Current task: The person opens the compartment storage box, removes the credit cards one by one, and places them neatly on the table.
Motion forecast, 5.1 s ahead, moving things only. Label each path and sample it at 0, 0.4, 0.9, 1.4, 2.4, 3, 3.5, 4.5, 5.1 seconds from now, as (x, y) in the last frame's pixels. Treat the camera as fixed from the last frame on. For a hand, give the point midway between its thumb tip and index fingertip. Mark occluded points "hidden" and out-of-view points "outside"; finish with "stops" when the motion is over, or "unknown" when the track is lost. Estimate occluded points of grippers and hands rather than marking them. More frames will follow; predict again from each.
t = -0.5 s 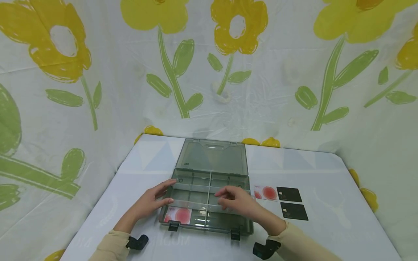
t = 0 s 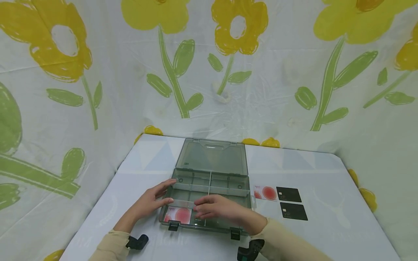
red and white credit card: (178, 215) (178, 215) (176, 215) (176, 215) (173, 213) (175, 212) (187, 211) (247, 198) (272, 203)
right hand: (194, 206) (186, 212) (181, 215) (182, 214) (175, 206) (176, 211) (190, 208) (252, 196) (276, 201)

